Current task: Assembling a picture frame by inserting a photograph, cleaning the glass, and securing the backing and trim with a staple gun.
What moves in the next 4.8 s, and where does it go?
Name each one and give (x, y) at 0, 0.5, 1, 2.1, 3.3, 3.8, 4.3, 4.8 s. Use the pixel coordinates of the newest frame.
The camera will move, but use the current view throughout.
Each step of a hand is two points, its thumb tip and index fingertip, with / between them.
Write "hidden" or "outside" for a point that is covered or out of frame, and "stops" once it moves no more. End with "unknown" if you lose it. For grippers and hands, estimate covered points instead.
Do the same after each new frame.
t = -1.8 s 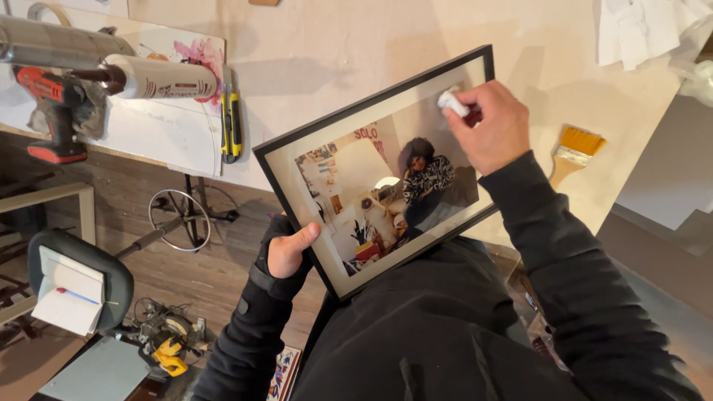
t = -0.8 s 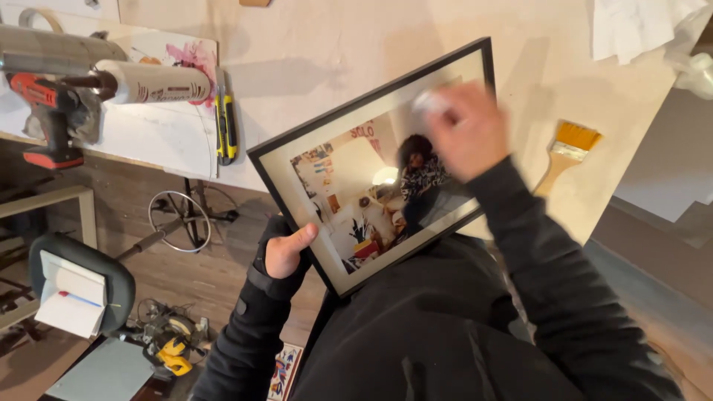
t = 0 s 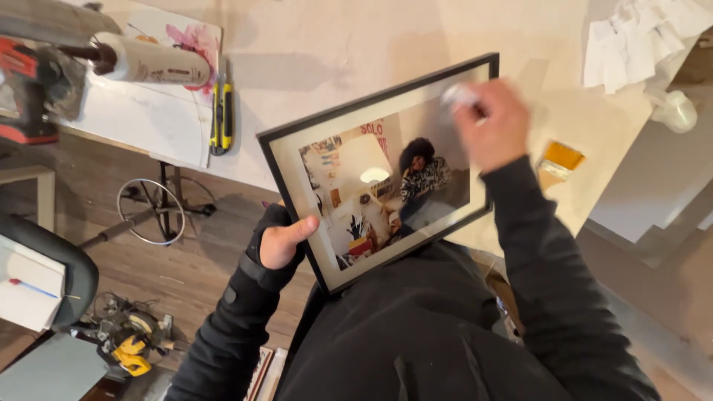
black picture frame with photo: (384, 178) (383, 167) (370, 124) (379, 115) (377, 119) (380, 116) (392, 137) (387, 125)
small crumpled white tissue: (459, 99) (471, 99) (421, 287) (462, 246) (436, 167) (365, 184) (554, 178) hidden
left hand: (315, 219)/(328, 193) (294, 197)/(313, 179) (260, 147)/(282, 130) (273, 120)/(297, 112) (277, 140)/(300, 122) (279, 140)/(301, 120) (294, 173)/(317, 139) (289, 156)/(305, 129)
right hand: (462, 98)/(462, 88) (461, 108)/(469, 99) (425, 296)/(422, 279) (460, 251)/(464, 237) (431, 172)/(443, 165) (373, 199)/(366, 182) (556, 176)/(567, 167) (617, 30)/(641, 14)

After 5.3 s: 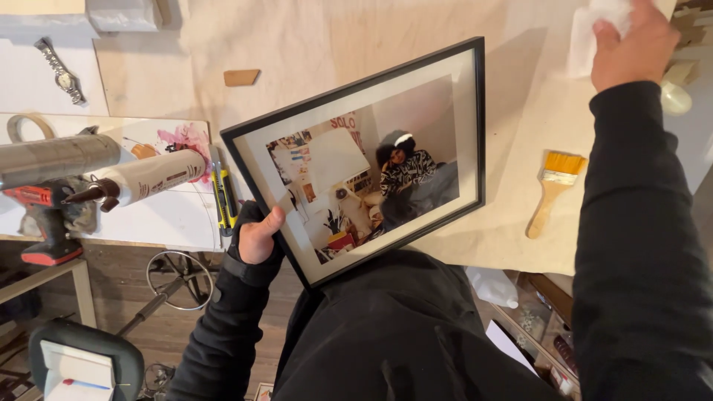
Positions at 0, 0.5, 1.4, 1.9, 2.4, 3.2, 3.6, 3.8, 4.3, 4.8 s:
black picture frame with photo: (365, 167) (362, 169) (375, 180) (381, 180) (383, 184) (370, 184) (385, 186) (419, 165) (411, 142) (387, 140)
large white cleaning cloth: (596, 31) (440, 151) (359, 152) (389, 156) (384, 121) (545, 96) hidden hidden hidden hidden
left hand: (278, 209)/(289, 188) (271, 197)/(285, 181) (272, 199)/(289, 184) (273, 202)/(290, 185) (274, 207)/(295, 192) (273, 202)/(289, 187) (267, 200)/(291, 187) (279, 231)/(293, 194) (280, 170)/(320, 166) (269, 184)/(264, 141)
right hand: (603, 43)/(616, 18) (443, 143)/(448, 128) (378, 167)/(367, 147) (358, 186)/(342, 172) (378, 163)/(364, 141) (562, 100)/(591, 73) (487, 149)/(472, 150) (542, 165)/(534, 155) (512, 178)/(499, 157) (493, 177)/(493, 146)

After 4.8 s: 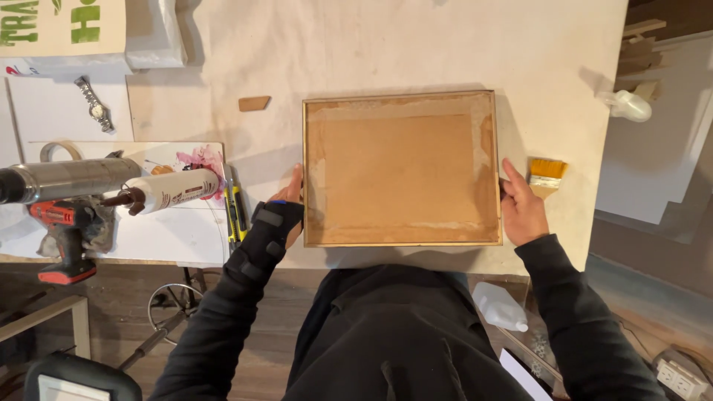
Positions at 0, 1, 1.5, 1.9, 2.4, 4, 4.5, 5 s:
black picture frame with photo: (401, 169) (369, 138) (369, 138) hidden hidden hidden hidden hidden
left hand: (296, 203)/(293, 164) (342, 218)/(346, 191) (456, 267)/(463, 238) (495, 362)/(503, 336) outside/(454, 383) unknown
right hand: (505, 193)/(503, 164) (465, 259)/(490, 236) outside outside outside outside unknown

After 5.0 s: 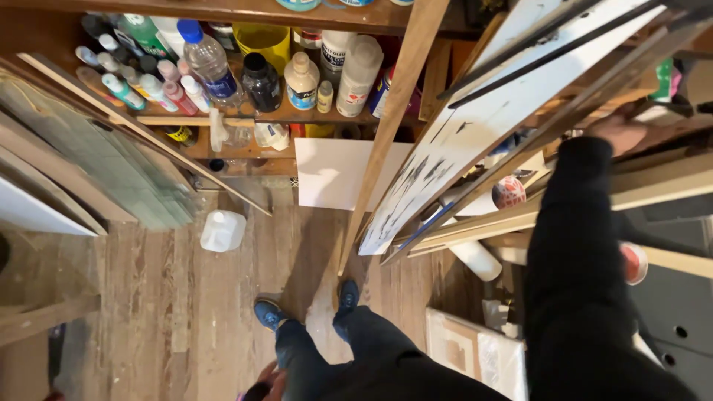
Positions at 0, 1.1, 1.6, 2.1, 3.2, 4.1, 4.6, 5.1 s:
wooden strip: hidden (324, 344) (307, 329) (290, 329) (269, 343) outside outside outside
blue staple gun: hidden hidden hidden (534, 106) (506, 136) (332, 328) outside outside
left hand: (291, 350)/(289, 340) (318, 351)/(328, 349) (303, 332)/(314, 336) (275, 380)/(273, 349) outside/(256, 374) outside outside outside
right hand: (634, 107)/(641, 117) (516, 96)/(497, 80) (530, 98)/(517, 76) (530, 103)/(521, 83) (489, 140)/(496, 142) (331, 321)/(344, 299) unknown

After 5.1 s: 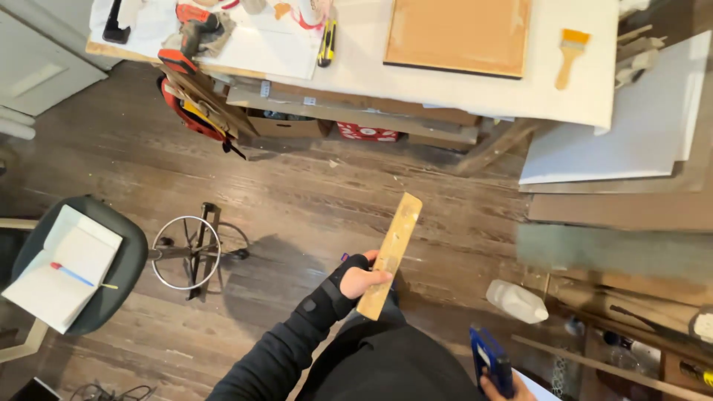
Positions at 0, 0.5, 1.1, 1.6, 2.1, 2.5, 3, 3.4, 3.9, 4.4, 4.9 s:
wooden strip: (391, 255) (321, 171) outside outside outside outside outside outside stops
blue staple gun: (478, 310) (430, 219) (430, 60) (410, 38) (382, 42) (378, 40) (375, 36) (374, 43) (382, 30) outside outside
left hand: (389, 276)/(393, 259) (323, 218)/(317, 179) (315, 23)/(297, 35) (341, 37)/(325, 23) (350, 42)/(335, 31) (357, 63)/(337, 40) (355, 57)/(342, 36) (355, 59)/(342, 38) (360, 53)/(342, 39) (361, 23)/(344, 12) (358, 21)/(348, 9)

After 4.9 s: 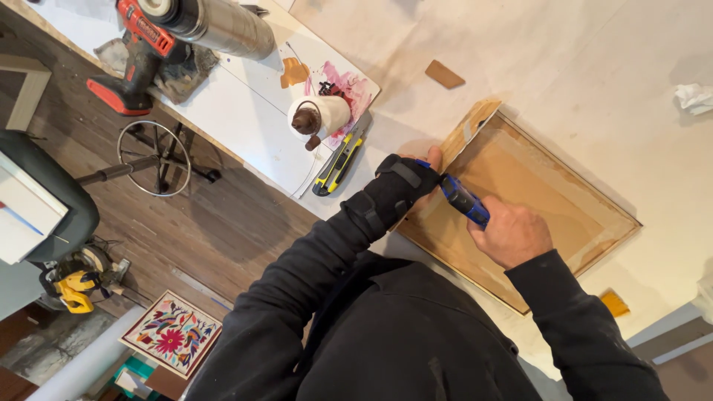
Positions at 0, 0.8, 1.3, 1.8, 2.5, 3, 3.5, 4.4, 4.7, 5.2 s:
wooden strip: (451, 150) (445, 145) (477, 106) (476, 111) (458, 105) (437, 114) (431, 118) (692, 334) (576, 310) (641, 281)
blue staple gun: (465, 202) (500, 188) (517, 141) (516, 139) (527, 147) (534, 249) (510, 254) (567, 289) (508, 248) (519, 244)
left hand: (434, 182)/(434, 154) (431, 185)/(420, 167) (478, 134)/(468, 110) (477, 132)/(473, 102) (449, 110)/(446, 87) (430, 186)/(429, 134) (403, 198)/(411, 159) (556, 350)/(556, 326) (503, 252)/(496, 258) (519, 259)/(528, 246)
right hand: (470, 217)/(484, 214) (499, 206)/(519, 204) (519, 161)/(539, 155) (519, 157)/(540, 154) (523, 166)/(547, 167) (526, 259)/(538, 257) (499, 266)/(513, 264) (650, 332)/(655, 300) (571, 308)/(580, 310) (631, 278)/(641, 288)

